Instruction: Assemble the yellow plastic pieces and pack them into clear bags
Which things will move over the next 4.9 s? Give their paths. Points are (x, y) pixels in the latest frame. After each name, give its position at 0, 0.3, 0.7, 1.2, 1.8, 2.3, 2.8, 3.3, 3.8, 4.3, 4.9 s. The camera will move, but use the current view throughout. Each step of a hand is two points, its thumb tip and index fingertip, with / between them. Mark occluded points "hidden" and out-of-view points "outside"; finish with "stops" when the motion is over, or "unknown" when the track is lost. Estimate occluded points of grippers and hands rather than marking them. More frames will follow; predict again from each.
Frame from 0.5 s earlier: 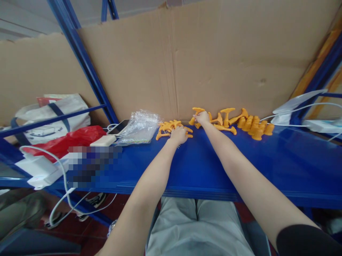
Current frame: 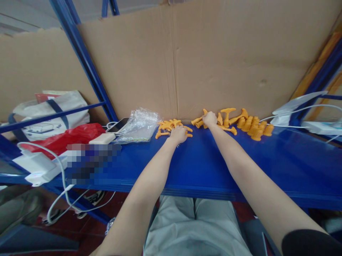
yellow T-handle corkscrew: hidden hidden hidden hidden hidden hidden (180, 126) (188, 129) (188, 128) (196, 127) (195, 128)
yellow plastic sheath: hidden hidden hidden hidden hidden (249, 130) (231, 125) (213, 136) (211, 130) stops
yellow T-handle corkscrew: hidden hidden hidden (185, 135) (185, 135) (192, 134) (197, 139) stops
left hand: (187, 134)/(188, 131) (187, 134)/(188, 131) (186, 133)/(188, 131) (187, 134)/(185, 134) (182, 131)/(181, 131) (185, 124)/(183, 125) (184, 120)/(185, 121) (185, 120)/(188, 123) (185, 118)/(188, 122) (197, 125)/(197, 120) (198, 130)/(198, 126)
right hand: (202, 116)/(204, 116) (207, 117)/(205, 117) (227, 114)/(224, 116) (252, 120)/(248, 120) (246, 127)/(248, 123) (246, 125)/(245, 122) (228, 125)/(227, 124) (211, 135)/(212, 134) (207, 133)/(206, 129) (210, 131)/(205, 126) (210, 131)/(205, 126)

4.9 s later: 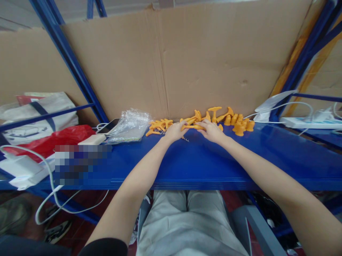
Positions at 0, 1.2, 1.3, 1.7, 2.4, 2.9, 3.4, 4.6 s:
right hand: (198, 129)/(194, 124) (200, 118)/(203, 127) (200, 119)/(202, 127) (201, 119)/(203, 127) (200, 122)/(203, 125) (204, 112)/(204, 126) (201, 117)/(205, 126) (200, 121)/(200, 119)

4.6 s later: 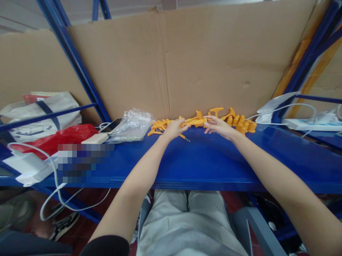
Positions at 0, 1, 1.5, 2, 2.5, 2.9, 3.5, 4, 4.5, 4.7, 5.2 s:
yellow T-handle corkscrew: (184, 124) (185, 123) (185, 124) (185, 123) (185, 123) (186, 122) (186, 122) (185, 122) (185, 123) (185, 122) (184, 116)
yellow plastic sheath: (200, 122) (201, 123) (200, 123) (200, 122) (201, 122) (202, 121) (202, 120) (200, 121) (200, 122) (200, 122) (197, 115)
left hand: (188, 125)/(185, 127) (189, 125)/(186, 127) (190, 125)/(186, 127) (190, 125)/(186, 127) (190, 124)/(185, 127) (191, 124)/(186, 124) (190, 124)/(186, 123) (190, 124)/(186, 125) (189, 125)/(188, 121) (188, 125)/(188, 115) (177, 130)/(178, 129)
right hand: (202, 122)/(202, 120) (202, 116)/(205, 126) (203, 121)/(206, 125) (201, 120)/(204, 123) (202, 122)/(205, 123) (204, 118)/(206, 125) (202, 115)/(207, 125) (200, 117)/(204, 125) (201, 119)/(203, 125) (201, 119)/(203, 124) (196, 118)/(200, 115)

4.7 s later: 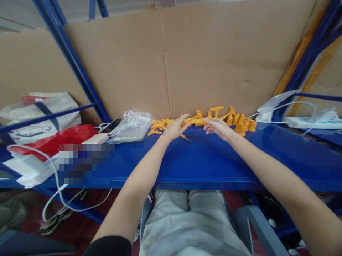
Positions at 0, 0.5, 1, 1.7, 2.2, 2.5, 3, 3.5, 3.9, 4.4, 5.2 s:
yellow T-handle corkscrew: (186, 122) (185, 115) (179, 124) stops
yellow plastic sheath: (200, 122) (197, 114) (188, 118) stops
yellow T-handle corkscrew: (183, 136) (183, 136) (183, 136) (182, 135) (185, 134) (185, 131) (184, 128) (185, 127) (184, 127) (184, 126) (183, 124)
yellow plastic sheath: (239, 129) (239, 129) (239, 129) (239, 129) (237, 131) (236, 131) (211, 126) (201, 127) (200, 126) (200, 125) (199, 122)
left hand: (188, 124)/(189, 115) (178, 130)/(178, 128) (178, 132)/(179, 131) (177, 138)/(181, 137) (182, 136)/(183, 135) (183, 133)/(183, 131) (184, 130)/(184, 127) (184, 129)/(185, 125) (185, 129)/(184, 126) (187, 127)/(183, 125) (187, 124)/(183, 122)
right hand: (201, 118)/(204, 123) (196, 118)/(200, 114) (189, 119)/(188, 114) (239, 115)/(241, 115) (227, 124)/(237, 130) (232, 131)/(237, 132) (213, 130)/(210, 127) (201, 129)/(196, 125) (199, 127)/(194, 124) (199, 128)/(197, 121) (200, 118)/(199, 120)

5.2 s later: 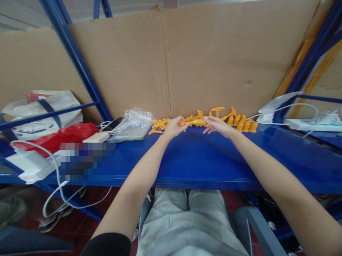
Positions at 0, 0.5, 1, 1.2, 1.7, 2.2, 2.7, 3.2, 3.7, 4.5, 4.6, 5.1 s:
yellow T-handle corkscrew: (184, 124) (184, 124) (185, 124) (184, 124) (185, 124) (188, 127) (193, 128) (194, 129) (188, 116) (179, 122) (178, 123) (179, 125)
yellow plastic sheath: (199, 122) (200, 123) (201, 123) (200, 123) (200, 123) (203, 123) (208, 122) (208, 122) (202, 116) (189, 120) (188, 122) (185, 132)
left hand: (188, 124)/(184, 122) (188, 124)/(185, 122) (189, 124)/(185, 122) (189, 124)/(186, 122) (189, 125)/(185, 122) (186, 122)/(184, 115) (177, 133)/(179, 130) (182, 135)/(179, 137) (182, 135)/(180, 136) (180, 135)/(176, 132) stops
right hand: (201, 118)/(200, 120) (201, 117)/(203, 126) (202, 113)/(204, 124) (201, 113)/(203, 125) (200, 117)/(201, 124) (205, 115)/(206, 120) (209, 115)/(210, 119) (208, 115)/(209, 119) (203, 111)/(202, 114) (189, 116)/(188, 120) (188, 118)/(187, 122) (184, 127)/(186, 126)

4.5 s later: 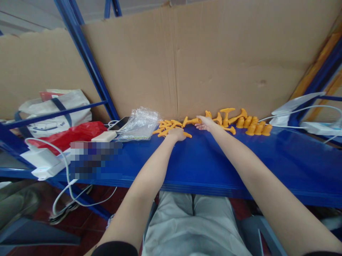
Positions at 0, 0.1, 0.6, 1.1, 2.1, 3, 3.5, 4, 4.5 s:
yellow plastic sheath: (196, 121) (195, 122) (192, 133) (193, 134) (189, 127) (195, 129) stops
yellow T-handle corkscrew: (186, 135) (186, 135) (185, 135) (185, 135) (185, 134) (180, 136) (187, 129) stops
left hand: (187, 136)/(182, 132) (187, 136)/(181, 133) (184, 135)/(180, 134) (192, 136)/(192, 131) (182, 126)/(184, 123) (175, 132)/(178, 129) (183, 129)/(192, 123) (191, 129)/(189, 131) (188, 129)/(186, 130)
right hand: (196, 116)/(195, 120) (195, 118)/(194, 123) (192, 128)/(193, 127) (193, 131)/(193, 128) (193, 132)/(189, 132) (186, 136)/(188, 137) (191, 126)/(190, 127) (224, 120)/(221, 119) (241, 125)/(242, 118)

